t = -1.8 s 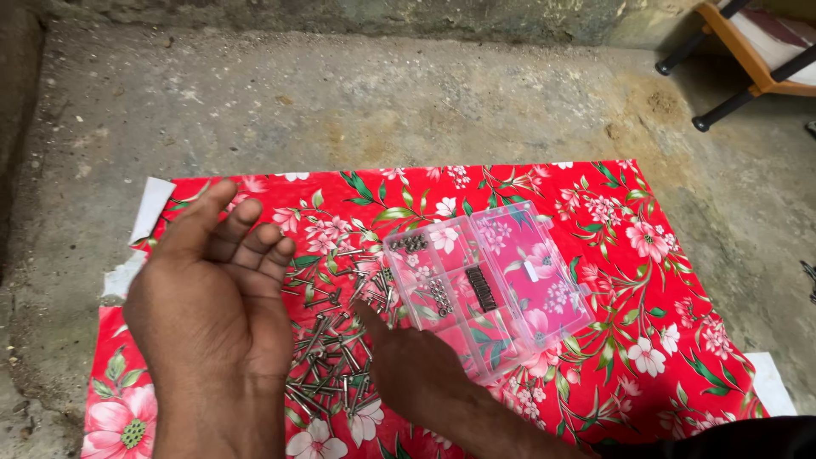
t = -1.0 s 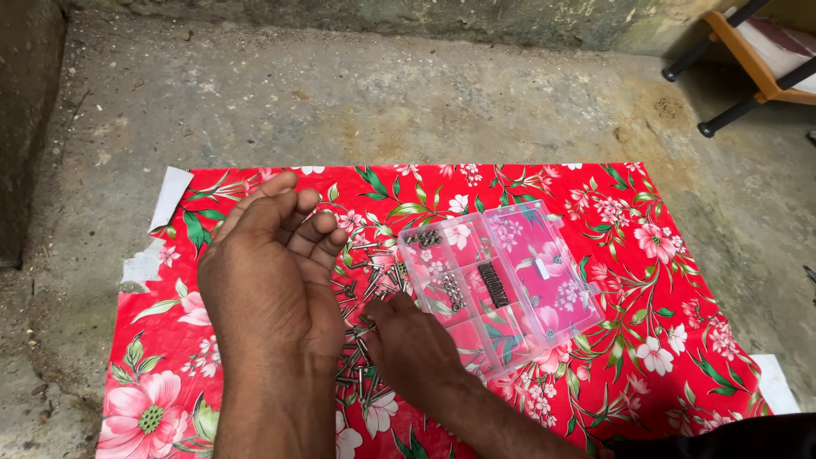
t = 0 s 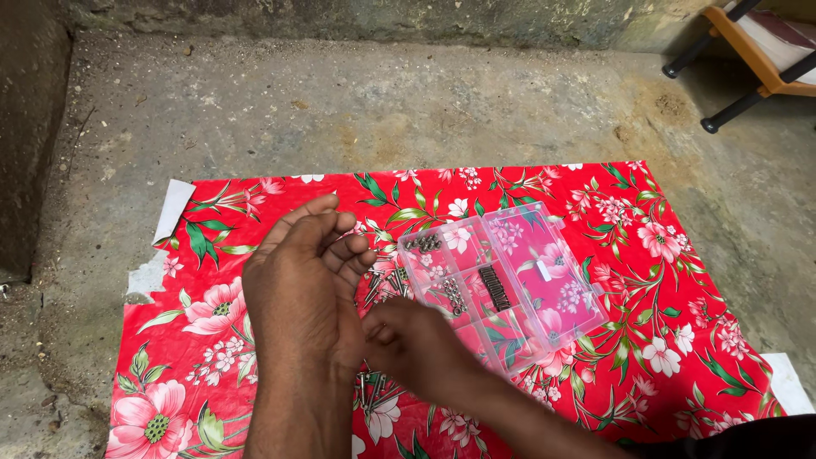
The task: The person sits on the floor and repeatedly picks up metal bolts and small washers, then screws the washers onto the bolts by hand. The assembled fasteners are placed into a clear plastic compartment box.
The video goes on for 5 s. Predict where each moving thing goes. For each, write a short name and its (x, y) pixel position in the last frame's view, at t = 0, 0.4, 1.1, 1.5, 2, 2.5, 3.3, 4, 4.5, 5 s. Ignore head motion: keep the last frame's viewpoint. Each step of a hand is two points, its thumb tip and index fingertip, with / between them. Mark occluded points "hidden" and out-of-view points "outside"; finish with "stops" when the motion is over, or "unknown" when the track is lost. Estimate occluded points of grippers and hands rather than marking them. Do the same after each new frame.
left hand: (322, 215)/(329, 199) (417, 237)/(418, 229) (468, 282)/(456, 248) (472, 281)/(452, 237) (474, 287)/(474, 251) (469, 281)/(471, 245) (471, 281)/(468, 263) (473, 283)/(464, 248) (468, 281)/(461, 250) (466, 278)/(461, 247)
right hand: (364, 347)/(365, 339) (483, 255)/(471, 247) (471, 264)/(471, 267) (470, 267)/(455, 265) (472, 273)/(464, 277) (480, 265)/(468, 266) (483, 256)/(462, 249) (478, 266)/(453, 274) (475, 266)/(454, 276) (473, 269)/(461, 273)

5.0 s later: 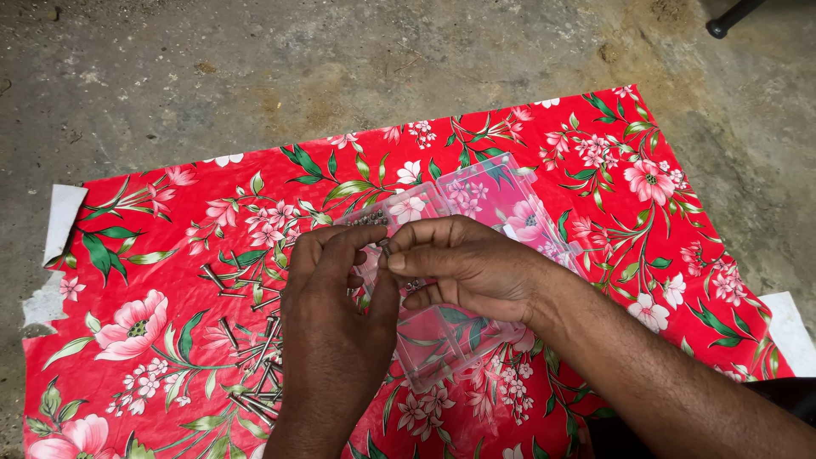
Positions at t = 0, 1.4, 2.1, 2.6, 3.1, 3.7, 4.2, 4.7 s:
short metal bolt: (385, 250) hidden (399, 229) hidden hidden hidden hidden hidden
small metal washer: (384, 244) hidden (393, 229) hidden hidden hidden hidden hidden
left hand: (390, 269)/(379, 232) (399, 277)/(382, 234) (343, 254)/(349, 236) (250, 216)/(250, 189) (251, 208)/(255, 186) (258, 206)/(259, 190) (259, 205)/(260, 192) (261, 209)/(266, 192)
right hand: (402, 254)/(391, 259) (399, 256)/(397, 260) (421, 230)/(414, 226) (387, 238)/(383, 230) (361, 234)/(360, 224) (364, 239)/(374, 207) (365, 237)/(375, 205) (353, 241)/(366, 207)

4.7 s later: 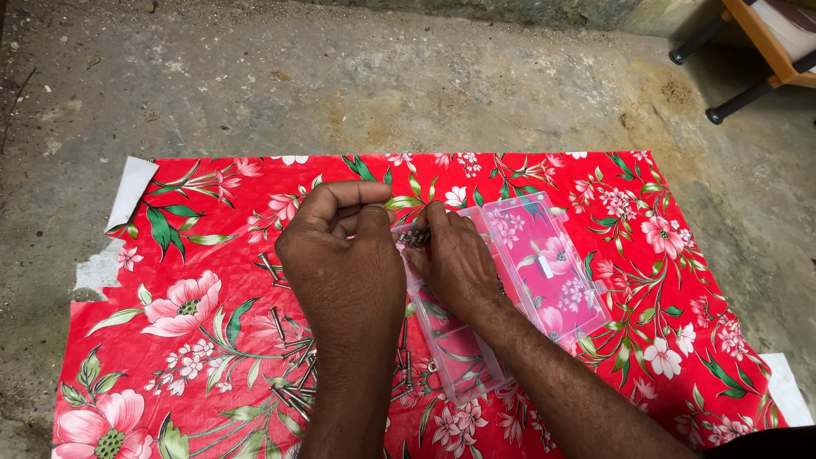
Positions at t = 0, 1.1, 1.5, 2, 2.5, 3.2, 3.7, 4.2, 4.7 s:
left hand: (375, 206)/(384, 191) (368, 207)/(374, 192) (261, 198)/(215, 141) (166, 197)/(152, 139) (135, 185)/(140, 138) (162, 183)/(166, 140) (180, 187)/(188, 146) (225, 187)/(235, 150) (287, 202)/(300, 180)
right hand: (408, 255)/(426, 224) (420, 254)/(433, 221) (430, 254)/(441, 231) (379, 356)/(372, 314) (380, 339)/(353, 324) (350, 353)/(337, 343) (358, 341)/(346, 330) (355, 350)/(355, 337) (345, 343)/(357, 334)

